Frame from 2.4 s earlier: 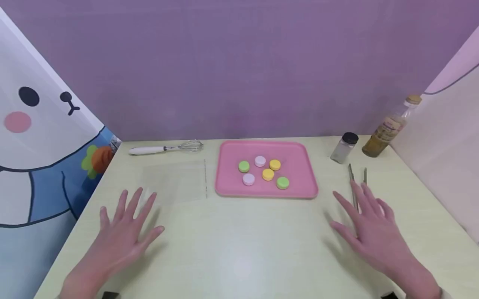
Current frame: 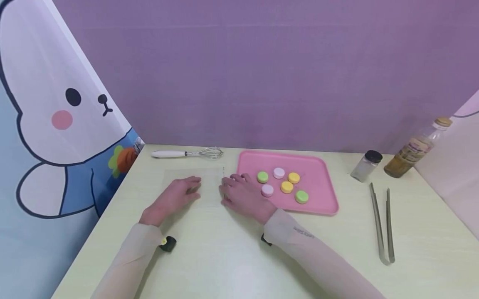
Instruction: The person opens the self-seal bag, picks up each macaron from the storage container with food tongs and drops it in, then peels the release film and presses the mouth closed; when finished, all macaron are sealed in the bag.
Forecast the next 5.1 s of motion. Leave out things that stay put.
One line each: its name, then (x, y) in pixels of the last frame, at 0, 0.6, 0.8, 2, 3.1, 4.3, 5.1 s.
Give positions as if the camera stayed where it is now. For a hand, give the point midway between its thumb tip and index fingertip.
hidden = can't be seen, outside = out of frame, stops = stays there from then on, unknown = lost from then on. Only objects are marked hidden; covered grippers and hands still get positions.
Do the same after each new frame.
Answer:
left hand: (198, 189) (198, 192) (198, 193) (199, 192) (195, 183) (193, 182) (192, 182)
right hand: (220, 197) (221, 200) (220, 200) (220, 200) (221, 200) (223, 189) (293, 210)

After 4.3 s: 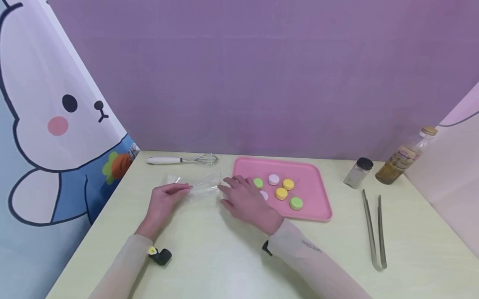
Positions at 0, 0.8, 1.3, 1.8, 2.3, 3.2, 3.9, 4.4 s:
right hand: (219, 195) (288, 215) (326, 240) (355, 256) (392, 260) (381, 244) (378, 237) (388, 240)

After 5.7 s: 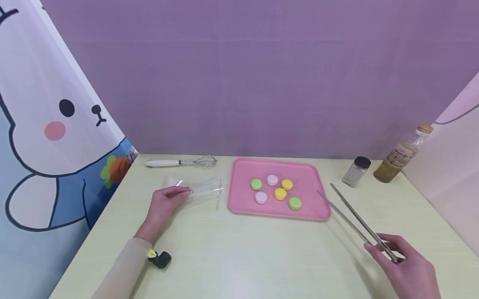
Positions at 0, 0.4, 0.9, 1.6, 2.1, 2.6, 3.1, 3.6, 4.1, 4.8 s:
metal food tongs: (358, 223) (353, 228) (347, 232) (332, 226) (332, 225) (333, 226) (322, 224) (284, 214) (256, 203) (238, 202)
green macaron: (295, 203) (295, 203) (295, 203) (295, 203) (295, 203) (295, 202) (283, 201) (246, 196) (223, 191) (205, 195)
right hand: (371, 242) (366, 246) (359, 249) (345, 241) (344, 240) (345, 242) (334, 240) (297, 229) (269, 218) (251, 212)

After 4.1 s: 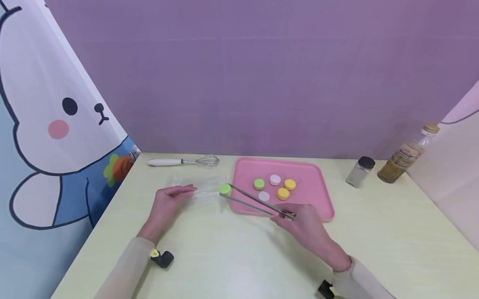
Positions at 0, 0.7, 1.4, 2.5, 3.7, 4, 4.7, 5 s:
metal food tongs: (259, 203) (241, 202) (227, 203) (223, 204) (259, 207) (271, 213) (293, 220) (303, 220)
green macaron: (225, 190) (207, 195) (194, 199) (189, 203) stops
right hand: (272, 218) (254, 212) (240, 211) (236, 211) (273, 217) (286, 224) (306, 230) (314, 232)

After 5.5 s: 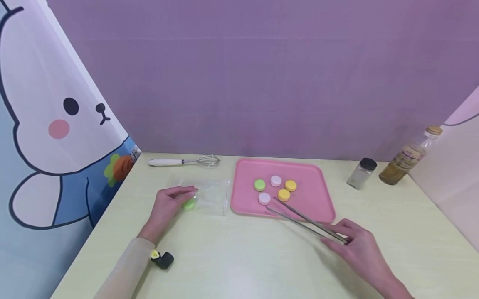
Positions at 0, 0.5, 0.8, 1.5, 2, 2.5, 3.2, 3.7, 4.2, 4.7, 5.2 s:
metal food tongs: (308, 222) (301, 216) (299, 215) (298, 216) (293, 216) (266, 209) (236, 202) (230, 197) (227, 195) stops
lilac macaron: (264, 199) (264, 199) (264, 198) (264, 199) (256, 199) (232, 196) (206, 194) (202, 190) stops
right hand: (320, 234) (312, 227) (309, 226) (308, 227) (302, 228) (278, 221) (247, 212) (239, 207) (234, 206) (230, 204) (234, 207)

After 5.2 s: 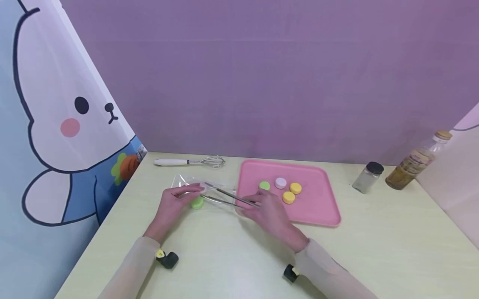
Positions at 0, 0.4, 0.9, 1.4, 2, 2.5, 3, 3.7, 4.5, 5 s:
metal food tongs: (231, 197) (241, 201) (262, 205) (281, 210) (310, 216) (329, 221) (326, 221) (321, 219) (317, 221) (299, 221)
yellow macaron: (289, 197) (289, 197) (289, 197) (289, 197) (289, 197) (289, 197) (289, 197) (289, 196) (281, 197) (261, 198)
right hand: (239, 207) (252, 212) (271, 216) (292, 222) (321, 229) (340, 236) (335, 232) (330, 231) (325, 233) (308, 233)

